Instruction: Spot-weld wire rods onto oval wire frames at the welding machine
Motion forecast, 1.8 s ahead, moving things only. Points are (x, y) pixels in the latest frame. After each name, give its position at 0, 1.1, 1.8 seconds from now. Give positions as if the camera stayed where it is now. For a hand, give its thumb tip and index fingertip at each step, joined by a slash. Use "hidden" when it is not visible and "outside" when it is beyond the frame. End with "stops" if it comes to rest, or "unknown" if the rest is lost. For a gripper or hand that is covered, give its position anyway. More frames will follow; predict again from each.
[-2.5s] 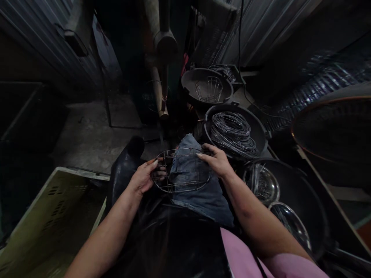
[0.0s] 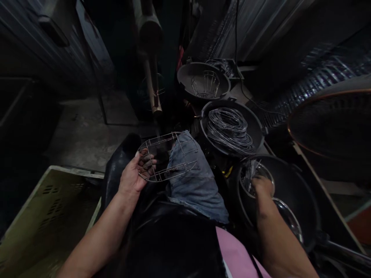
left hand: (140, 154)/(147, 151) (129, 153)/(136, 147) (130, 152)/(133, 145)
right hand: (254, 179)/(251, 178) (167, 153)/(166, 149) (162, 151)/(161, 148)

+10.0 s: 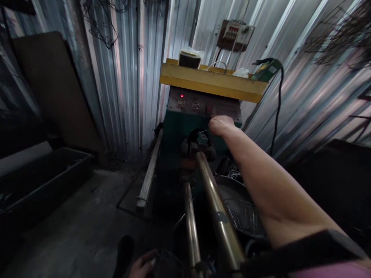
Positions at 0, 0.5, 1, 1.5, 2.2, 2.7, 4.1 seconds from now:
right hand: (212, 130)/(210, 128) outside/(278, 274) outside outside outside outside outside

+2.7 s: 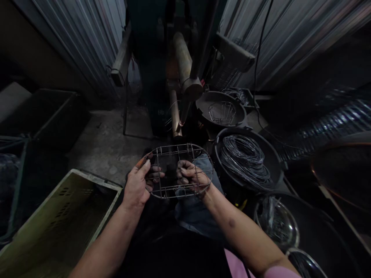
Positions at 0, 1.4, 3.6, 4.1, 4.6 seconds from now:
oval wire frame: (179, 171) (182, 152) (202, 164) (193, 166) (194, 167)
short wire rod: (179, 166) (182, 149) (204, 162) (196, 163) (196, 165)
left hand: (152, 161)/(152, 156) (155, 144)/(154, 139) (178, 156)/(180, 153) (168, 160)/(169, 156) (167, 161)/(167, 156)
right hand: (182, 171)/(180, 167) (184, 152)/(183, 148) unknown

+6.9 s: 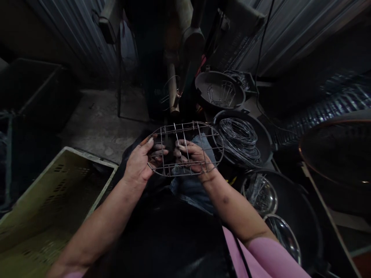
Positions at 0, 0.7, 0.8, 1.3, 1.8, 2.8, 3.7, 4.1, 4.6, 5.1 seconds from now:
oval wire frame: (185, 149) (184, 143) (184, 141) (184, 132) (185, 126) (186, 118) (173, 164) (173, 147) (176, 137) (177, 121)
short wire rod: (187, 148) (185, 141) (185, 139) (186, 130) (186, 124) (188, 116) (174, 137) (168, 146) (171, 136) (173, 119)
short wire rod: (178, 145) (177, 140) (176, 137) (177, 129) (178, 123) (179, 116) (177, 135) (177, 143) (179, 134) (181, 117)
left hand: (154, 141)/(157, 136) (155, 134)/(155, 128) (155, 131)/(155, 126) (156, 121)/(155, 117) (157, 114)/(156, 111) (159, 106)/(159, 104) (179, 149)/(181, 145) (147, 124)/(148, 125) (153, 116)/(153, 118) (154, 99)/(153, 101)
right hand: (179, 147)/(179, 145) (178, 144)/(176, 142) (178, 142)/(177, 140) (178, 133)/(177, 132) (179, 126)/(178, 125) (180, 116)/(180, 117) unknown

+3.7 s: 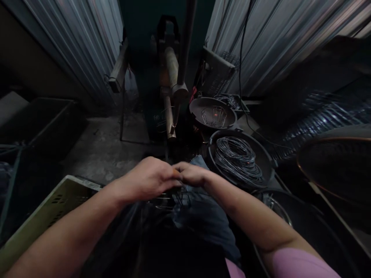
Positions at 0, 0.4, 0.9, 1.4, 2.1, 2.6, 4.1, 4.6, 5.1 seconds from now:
oval wire frame: (171, 197) (172, 174) (174, 164) (174, 149) (174, 149) (179, 151) (179, 141) (190, 153) (193, 180)
short wire rod: (173, 164) (168, 173) (170, 163) (171, 148) (171, 148) (175, 150) (183, 139) (192, 150) (194, 179)
short wire rod: (176, 162) (175, 170) (177, 161) (178, 146) (178, 145) (183, 149) (191, 138) (197, 145) (196, 172)
left hand: (176, 180)/(177, 177) (148, 155)/(148, 154) (152, 146)/(153, 147) (153, 132)/(152, 132) (154, 131)/(154, 131) (159, 132)/(158, 133) (160, 130)/(169, 131) (178, 154)/(180, 149) (182, 192)/(183, 185)

